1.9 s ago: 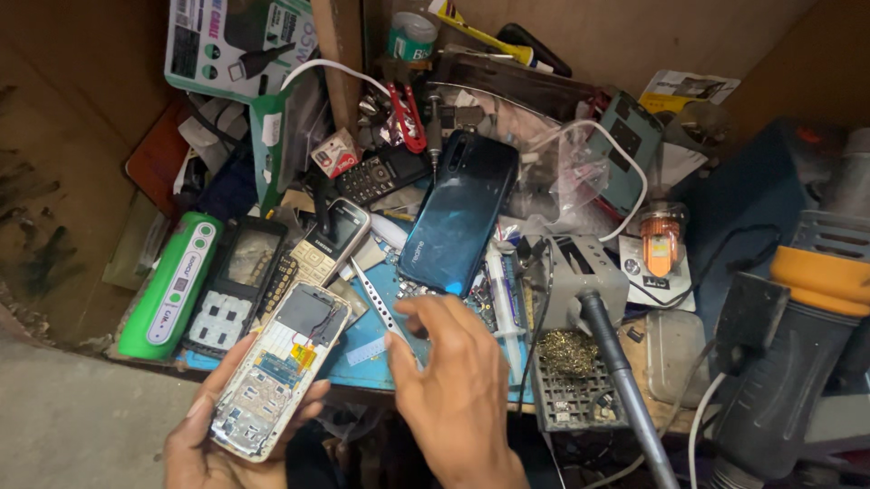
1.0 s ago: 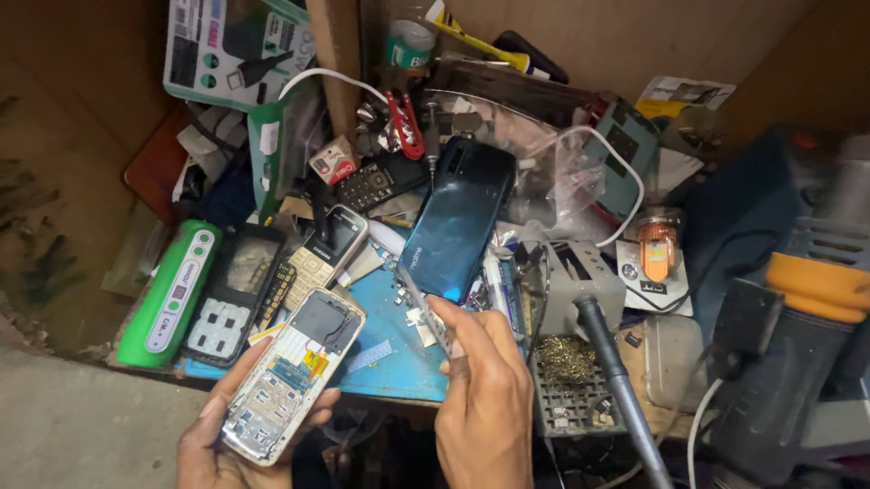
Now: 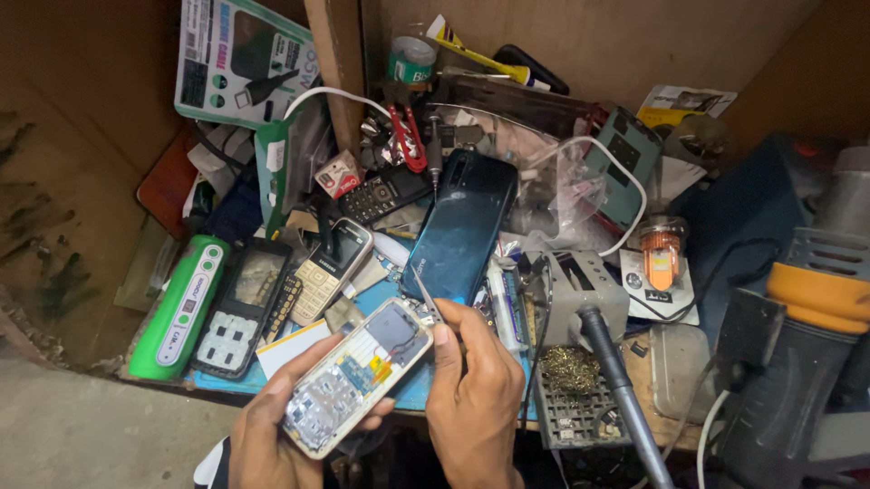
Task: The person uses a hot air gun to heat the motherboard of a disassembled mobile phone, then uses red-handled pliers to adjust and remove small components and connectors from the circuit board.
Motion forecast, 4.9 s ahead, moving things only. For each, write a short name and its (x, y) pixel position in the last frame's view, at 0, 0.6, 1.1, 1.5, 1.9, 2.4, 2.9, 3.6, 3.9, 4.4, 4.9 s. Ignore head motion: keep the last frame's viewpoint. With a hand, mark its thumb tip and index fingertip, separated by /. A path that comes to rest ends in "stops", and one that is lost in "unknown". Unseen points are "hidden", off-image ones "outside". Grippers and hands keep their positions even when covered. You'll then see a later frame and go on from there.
disassembled white mobile phone: (356, 378) (324, 382) (330, 383) (336, 382) (335, 383) (352, 396) stops
perforated metal tweezers: (432, 310) (410, 301) (410, 359) stops
red-handled snips: (405, 133) (405, 133) (405, 133) (405, 133) (397, 118) (390, 269) (438, 368) (427, 396) (403, 403) (438, 379) (462, 378)
left hand: (279, 378)/(335, 343) (245, 387)/(304, 347) (249, 388)/(310, 347) (251, 388)/(313, 350) (252, 386)/(315, 349) (271, 386)/(336, 358) (278, 390)/(341, 361) (283, 392)/(340, 360) (281, 392)/(339, 361) (293, 399)/(343, 359) (303, 393)/(330, 378)
right hand: (443, 323)/(437, 307) (419, 324)/(427, 304) (440, 284)/(444, 269) (410, 150)/(421, 128) (415, 129)/(424, 127) (443, 252)/(430, 261) (513, 365)/(480, 379) (434, 424)/(445, 380) (413, 424)/(429, 392) (472, 408)/(439, 346) (496, 398)/(449, 347)

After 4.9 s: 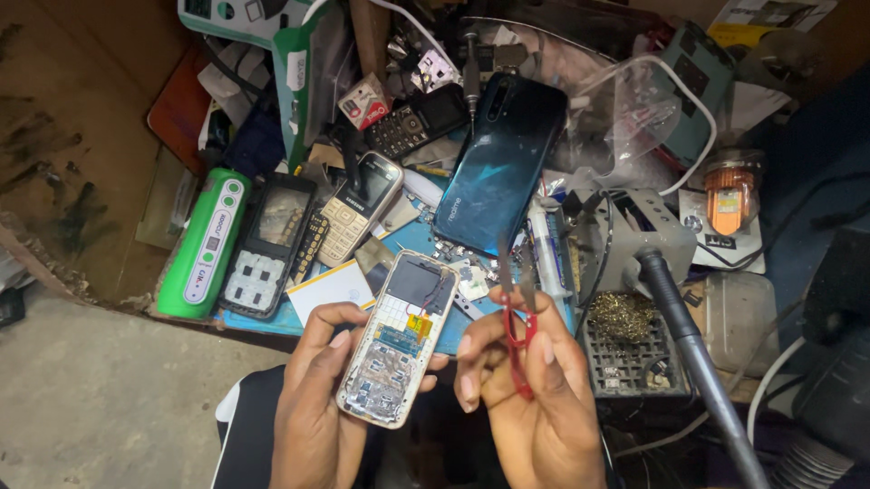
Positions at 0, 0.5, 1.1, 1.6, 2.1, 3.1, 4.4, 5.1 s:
red-handled snips: (518, 321) (537, 321) (492, 345) (476, 354) (472, 360) (478, 367) (490, 372) (478, 371)
left hand: (341, 333)/(368, 318) (351, 326)/(381, 278) (349, 328)/(379, 284) (346, 330)/(369, 284) (350, 324)/(372, 278) (354, 329)/(376, 281) (359, 334)/(378, 278) (365, 335)/(383, 281)
right hand: (557, 342)/(498, 289) (538, 333)/(503, 284) (464, 353)/(477, 295) (453, 369)/(461, 318) (447, 374)/(454, 322) (454, 375)/(458, 329) (463, 365)/(463, 331) (454, 372)/(457, 337)

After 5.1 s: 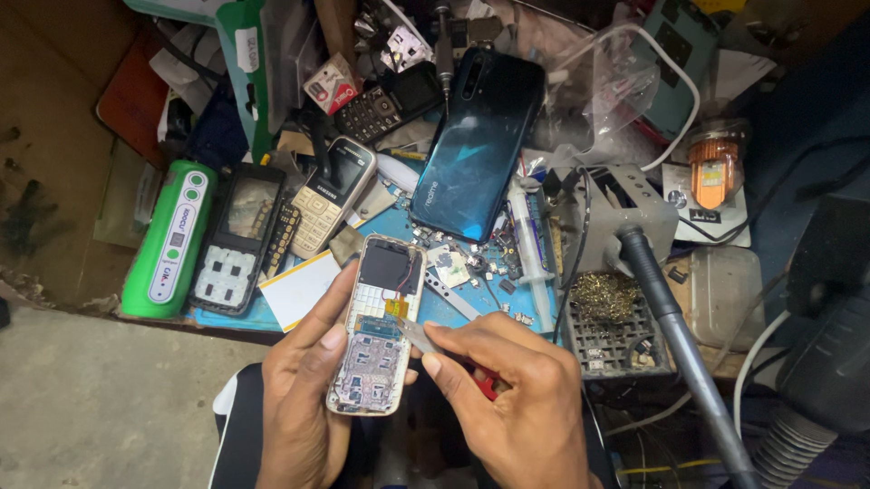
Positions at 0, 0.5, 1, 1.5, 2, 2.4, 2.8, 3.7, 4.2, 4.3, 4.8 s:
disassembled white mobile phone: (377, 325) (377, 327) (374, 326) (376, 325) (377, 324) (372, 321) (341, 314) (377, 327) (378, 307) (383, 308) (397, 311)
red-handled snips: (455, 357) (456, 359) (452, 360) (452, 364) (454, 362) (452, 348) (460, 334) (488, 333) (450, 352) stops
left hand: (337, 326)/(357, 269) (339, 329)/(359, 272) (337, 325)/(357, 273) (340, 328)/(358, 270) (343, 332)/(353, 265) (332, 343)/(339, 260) (356, 358)/(298, 248) (274, 314)/(317, 298) (280, 327)/(342, 279) (287, 329)/(351, 278) (305, 332)/(362, 282)
right hand: (430, 359)/(433, 323) (432, 357)/(434, 324) (429, 362)/(434, 323) (424, 364)/(431, 325) (427, 356)/(433, 326) (431, 355)/(441, 311) (445, 346)/(444, 299) (450, 339)/(483, 266) (423, 355)/(447, 309) (426, 361)/(448, 313) (428, 353)/(438, 320)

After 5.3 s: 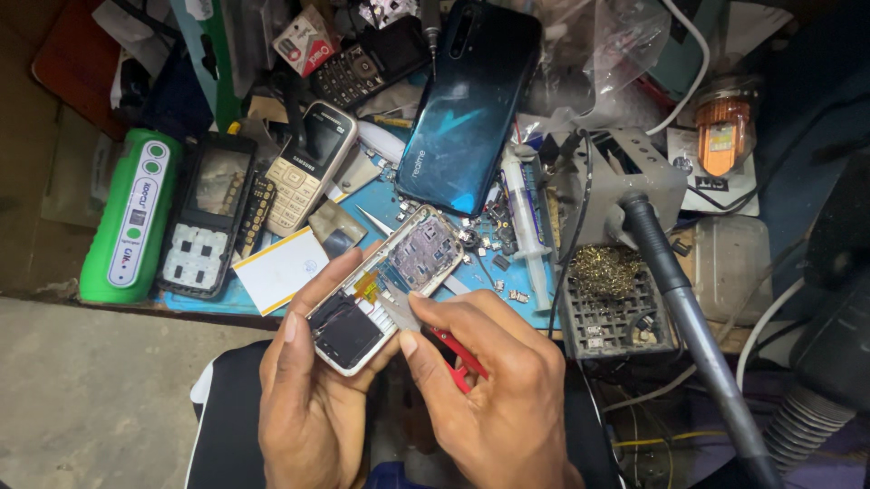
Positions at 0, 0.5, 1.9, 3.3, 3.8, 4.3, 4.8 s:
right hand: (411, 336)/(419, 296) (407, 332)/(415, 295) (402, 333)/(425, 288) (405, 328)/(422, 294) (410, 316)/(425, 293) stops

